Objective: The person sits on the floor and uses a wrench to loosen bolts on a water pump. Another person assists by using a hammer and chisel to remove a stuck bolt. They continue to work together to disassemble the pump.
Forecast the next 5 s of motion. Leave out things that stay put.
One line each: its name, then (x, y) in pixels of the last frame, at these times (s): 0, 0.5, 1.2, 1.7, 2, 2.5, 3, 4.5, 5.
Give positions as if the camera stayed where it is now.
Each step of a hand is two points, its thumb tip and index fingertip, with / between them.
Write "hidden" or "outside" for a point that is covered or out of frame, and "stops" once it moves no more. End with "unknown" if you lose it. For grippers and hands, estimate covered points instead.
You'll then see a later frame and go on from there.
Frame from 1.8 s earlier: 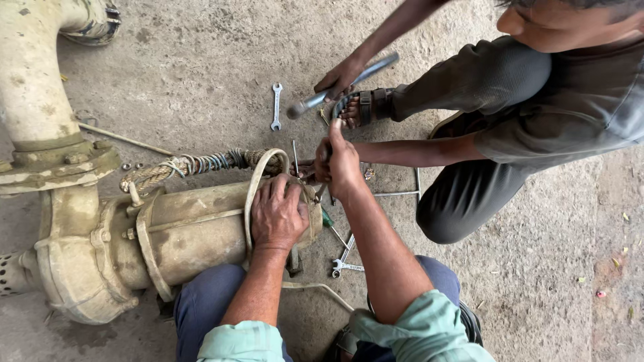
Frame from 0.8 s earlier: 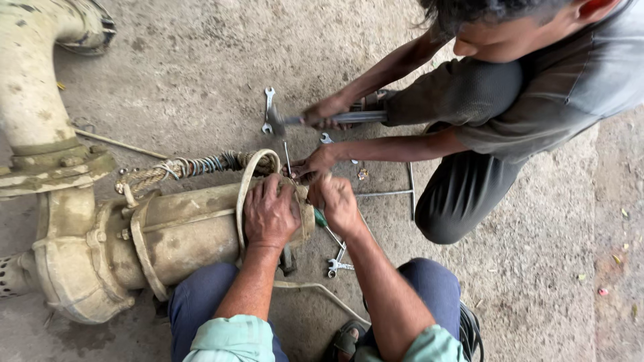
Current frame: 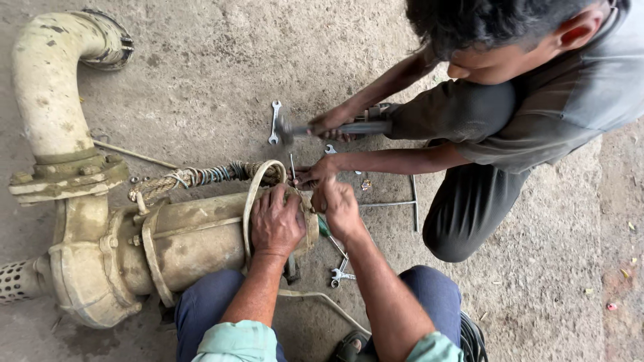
metal wrench: (317, 201) (316, 204) (315, 200) (315, 219) (321, 222) (320, 216) (339, 211) (322, 214) (316, 205)
left hand: (295, 209)/(294, 198) (296, 211)/(296, 200) (305, 219)/(303, 198) (302, 214)/(300, 200) (301, 212)/(299, 198) (299, 211)/(299, 198) (299, 213)/(299, 200) (297, 211)/(299, 199) (303, 213)/(299, 200)
right hand: (330, 176)/(325, 206) (331, 178)/(329, 206) (332, 172)/(324, 194) (323, 225)/(317, 221) (319, 244)/(319, 234) (326, 224)/(329, 223) (340, 218)/(346, 219) (318, 215)/(324, 222) (320, 210)/(332, 216)

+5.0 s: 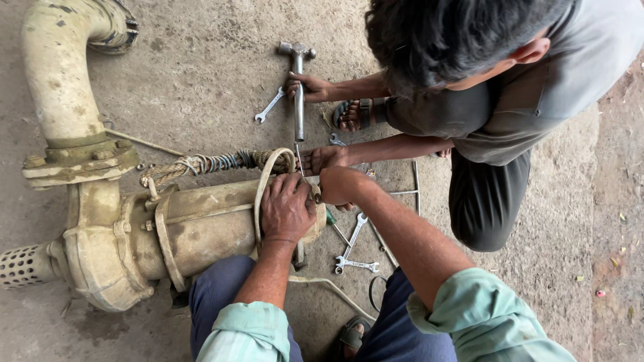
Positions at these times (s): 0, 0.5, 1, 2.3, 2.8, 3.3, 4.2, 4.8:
metal wrench: (322, 193) (322, 202) (323, 188) (331, 200) (321, 176) (319, 189) (315, 189) (314, 190)
right hand: (325, 199)/(337, 205) (325, 209)/(327, 214) (328, 198)/(337, 207) (334, 202)/(339, 200) (317, 168)/(323, 158) (318, 161)/(326, 154) (314, 163)/(322, 160) (313, 166)/(318, 144)

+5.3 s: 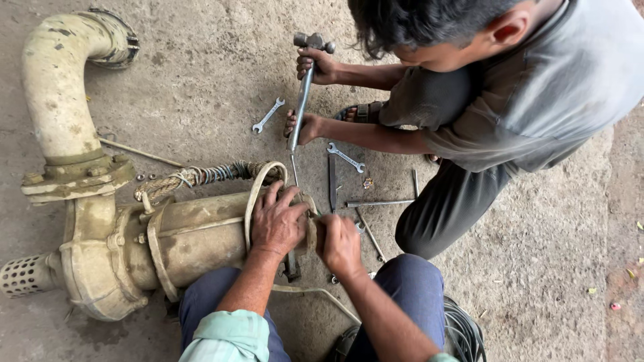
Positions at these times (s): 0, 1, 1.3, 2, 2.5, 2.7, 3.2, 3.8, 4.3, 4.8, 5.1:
metal wrench: (316, 214) (318, 202) (305, 197) (316, 209) (321, 218) (318, 222) (356, 208) (318, 201) (322, 211) (327, 220) (321, 207)
left hand: (301, 218)/(307, 210) (303, 218)/(309, 207) (301, 218)/(306, 207) (303, 215)/(308, 208) (301, 215)/(302, 200) (300, 212)/(302, 199) (298, 211)/(299, 198) (297, 212)/(300, 200) (293, 209)/(294, 194) (295, 206)/(297, 189) (293, 207)/(297, 188)
right hand: (318, 222)/(321, 220) (327, 188)/(327, 186) (294, 175)/(297, 180) (315, 205)/(321, 215) (328, 224)/(331, 224) (324, 239)/(328, 241) (357, 217)/(360, 217) (313, 199)/(329, 209) (318, 204)/(324, 212) (330, 232)/(334, 227) (326, 203)/(340, 219)

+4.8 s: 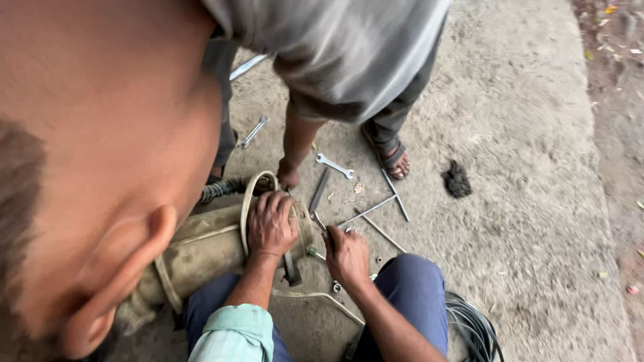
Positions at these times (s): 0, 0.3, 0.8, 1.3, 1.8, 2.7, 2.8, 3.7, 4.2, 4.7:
metal wrench: (321, 225) (315, 214) (295, 195) (308, 223) hidden hidden hidden (344, 199) (311, 207) (313, 221)
right hand: (325, 236)/(329, 231) (319, 209)/(334, 224) (306, 202)/(308, 199) (315, 231)/(318, 233) (354, 272)/(351, 266) (307, 215)/(309, 220) (308, 223)/(311, 227) (342, 200)/(352, 205) (312, 208)/(332, 206) (313, 222)/(325, 229)

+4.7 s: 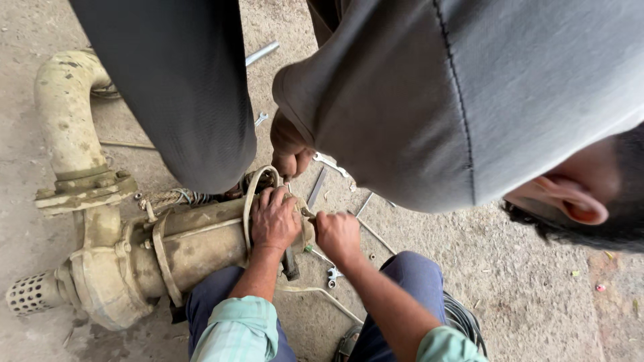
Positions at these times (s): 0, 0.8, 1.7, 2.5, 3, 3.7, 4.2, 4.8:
metal wrench: (311, 217) (309, 203) (319, 243) (319, 228) stops
right hand: (311, 218)/(322, 226) (307, 205)/(328, 204) (321, 243)/(332, 249) (321, 230)/(327, 233) (322, 234)/(327, 237) stops

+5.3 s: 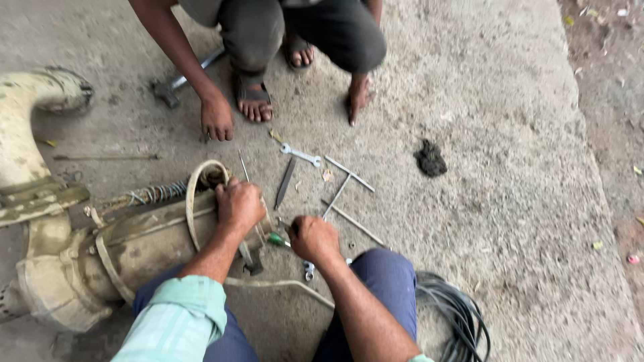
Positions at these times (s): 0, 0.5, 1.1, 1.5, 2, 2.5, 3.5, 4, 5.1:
metal wrench: (287, 226) (289, 225) (289, 226) (290, 224) (290, 225) (289, 225) (296, 225) (284, 244) (285, 245)
left hand: (258, 204)/(259, 199) (258, 206)/(259, 195) (260, 208)/(258, 197) (257, 205)/(258, 198) (262, 208)/(258, 199) (265, 206)/(258, 197) (235, 179)/(221, 166) (237, 215)/(182, 171) (241, 218)/(197, 179)
right hand: (287, 229)/(293, 231) (290, 228)/(298, 231) (292, 230)/(299, 231) (291, 228)/(298, 231) (291, 229)/(299, 231) (291, 228)/(297, 230) (294, 237)/(302, 229) (291, 255)/(300, 253) (278, 247)/(282, 249)

